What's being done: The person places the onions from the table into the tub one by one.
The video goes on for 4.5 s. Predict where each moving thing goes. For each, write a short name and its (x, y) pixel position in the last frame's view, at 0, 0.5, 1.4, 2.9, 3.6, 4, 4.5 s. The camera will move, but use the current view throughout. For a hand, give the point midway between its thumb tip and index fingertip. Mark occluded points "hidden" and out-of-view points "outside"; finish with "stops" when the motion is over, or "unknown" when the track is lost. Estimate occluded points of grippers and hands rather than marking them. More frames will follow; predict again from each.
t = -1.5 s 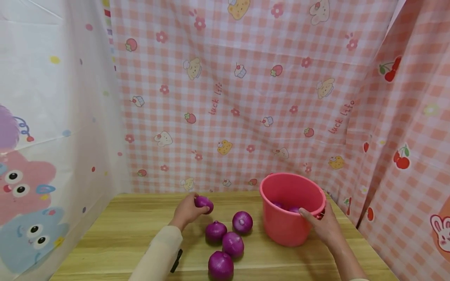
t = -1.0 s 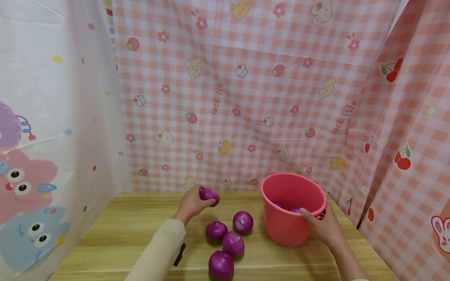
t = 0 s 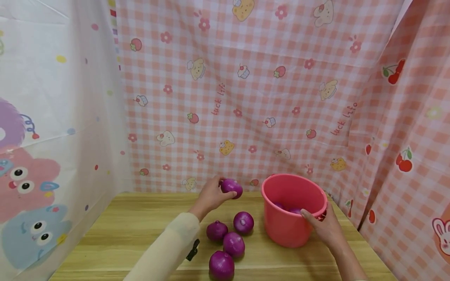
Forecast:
purple onion: (231, 188) (241, 183) (274, 182) hidden hidden hidden hidden
left hand: (230, 184) (239, 180) (271, 178) (252, 181) (228, 189) (218, 197) (212, 212)

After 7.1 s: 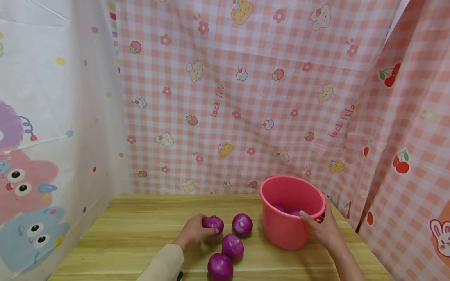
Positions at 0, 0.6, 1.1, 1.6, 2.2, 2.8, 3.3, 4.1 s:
purple onion: (214, 225) (213, 219) (216, 213) (220, 209) (227, 202) (239, 195) (254, 192) (279, 186)
left hand: (213, 221) (213, 216) (215, 210) (219, 205) (227, 199) (238, 192) (252, 188) (277, 185)

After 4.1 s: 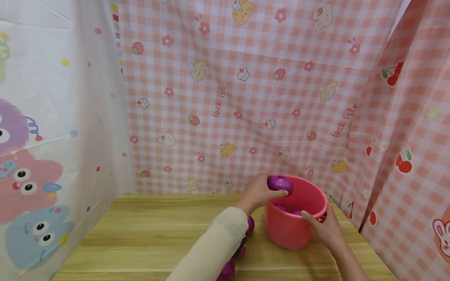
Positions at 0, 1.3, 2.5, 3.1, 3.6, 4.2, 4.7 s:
purple onion: (281, 186) (293, 206) stops
left hand: (279, 184) (274, 187) (237, 209) (219, 234) (216, 251) (219, 258) (221, 260)

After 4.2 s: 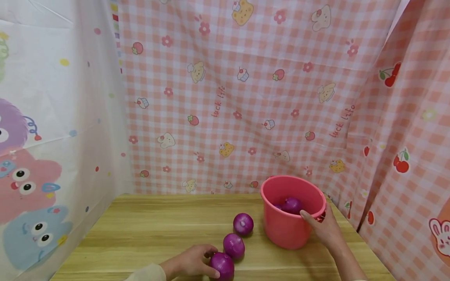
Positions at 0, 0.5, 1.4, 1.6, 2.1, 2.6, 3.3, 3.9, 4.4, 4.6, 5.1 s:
purple onion: (221, 266) (222, 267) (220, 258) (221, 257) (224, 255) (231, 246) (244, 225) (255, 205) (267, 192) (272, 191) (279, 191)
left hand: (218, 258) (220, 260) (219, 252) (219, 250) (222, 248) (229, 239) (240, 219) (252, 200) (263, 188) (269, 187) (277, 188)

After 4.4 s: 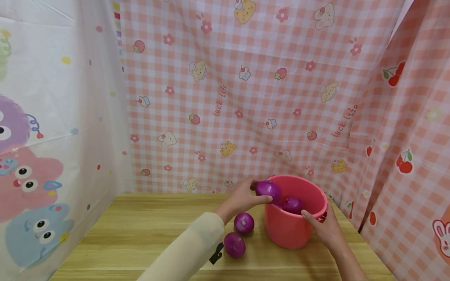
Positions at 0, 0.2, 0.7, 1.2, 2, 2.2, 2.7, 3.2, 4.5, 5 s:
purple onion: (268, 192) (273, 191) (280, 191) (292, 212) stops
left hand: (265, 188) (270, 186) (278, 187) (273, 185) (253, 198) (246, 205) (235, 224) (232, 234) (234, 241) (234, 239)

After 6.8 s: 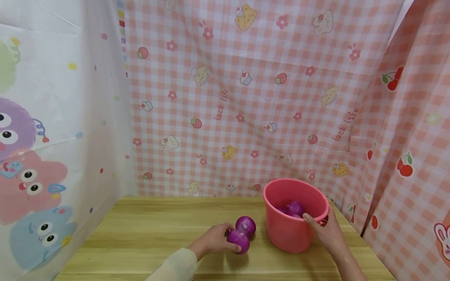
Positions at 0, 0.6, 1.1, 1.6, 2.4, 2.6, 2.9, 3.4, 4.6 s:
purple onion: (238, 241) (239, 236) (241, 227) (248, 210) (272, 185) (279, 186) (287, 204) (280, 201) (280, 201)
left hand: (236, 236) (238, 232) (239, 223) (245, 206) (269, 182) (277, 183) (284, 185) (267, 181) (242, 211)

